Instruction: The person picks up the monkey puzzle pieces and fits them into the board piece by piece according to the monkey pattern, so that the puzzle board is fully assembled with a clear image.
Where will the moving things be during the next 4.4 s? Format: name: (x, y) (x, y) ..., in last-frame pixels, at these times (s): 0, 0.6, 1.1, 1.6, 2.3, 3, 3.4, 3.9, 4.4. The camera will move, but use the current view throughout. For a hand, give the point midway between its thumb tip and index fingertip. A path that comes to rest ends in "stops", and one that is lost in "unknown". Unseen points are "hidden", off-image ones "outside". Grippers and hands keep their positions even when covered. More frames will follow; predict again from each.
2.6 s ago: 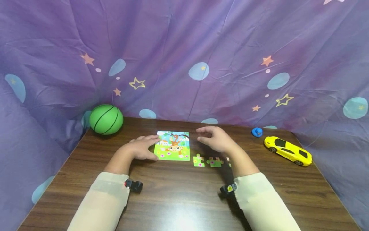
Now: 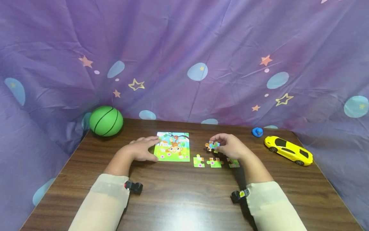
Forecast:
blue and green monkey puzzle piece: (213, 146) (192, 146) (184, 143) stops
right hand: (217, 144) (196, 144) (190, 142) (188, 144) (186, 144) (186, 145) (186, 145) (186, 146) (193, 144)

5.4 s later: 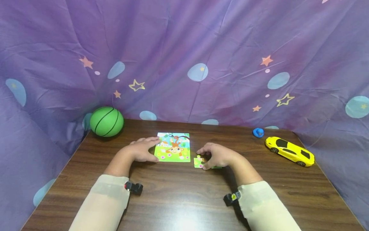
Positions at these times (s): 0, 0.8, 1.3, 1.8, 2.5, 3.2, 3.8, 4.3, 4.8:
green corner puzzle piece with flowers: (199, 162) (198, 159) (182, 158) (168, 154) (162, 153) (161, 154) stops
right hand: (205, 160) (203, 154) (188, 152) (176, 148) (170, 147) (170, 152) (169, 152) (169, 151) (186, 147)

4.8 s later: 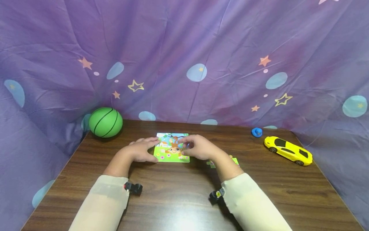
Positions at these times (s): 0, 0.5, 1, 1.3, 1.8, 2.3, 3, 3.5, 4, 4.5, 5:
green edge puzzle piece with pink flower: (212, 164) (212, 164) (212, 164) (214, 163) (215, 162) (208, 162) (186, 156) (174, 154) (171, 153) (171, 154) (171, 156)
right hand: (185, 147) (207, 148) (217, 156) (218, 160) (219, 162) (212, 158) (192, 152) (180, 149) (177, 150) (177, 154) (177, 153)

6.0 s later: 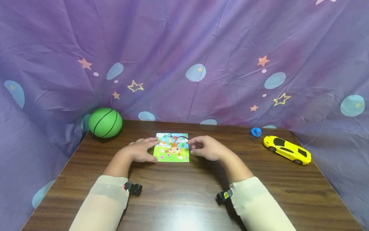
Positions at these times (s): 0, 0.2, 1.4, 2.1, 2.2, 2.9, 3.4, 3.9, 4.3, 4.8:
green corner puzzle piece with orange tab: hidden hidden (231, 161) (233, 160) (233, 159) (205, 153) (187, 148) (182, 152) (182, 154) hidden
right hand: (195, 147) (201, 147) (235, 157) (234, 159) (235, 158) (210, 148) (192, 144) (188, 147) (188, 149) unknown

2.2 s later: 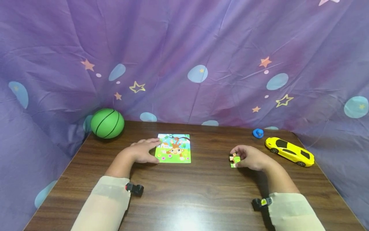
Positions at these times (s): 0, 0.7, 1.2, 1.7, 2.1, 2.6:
green corner puzzle piece with orange tab: (235, 160) (207, 154) (189, 149) (183, 153) (183, 155) hidden
right hand: (236, 159) (211, 149) (194, 145) (189, 148) (190, 150) unknown

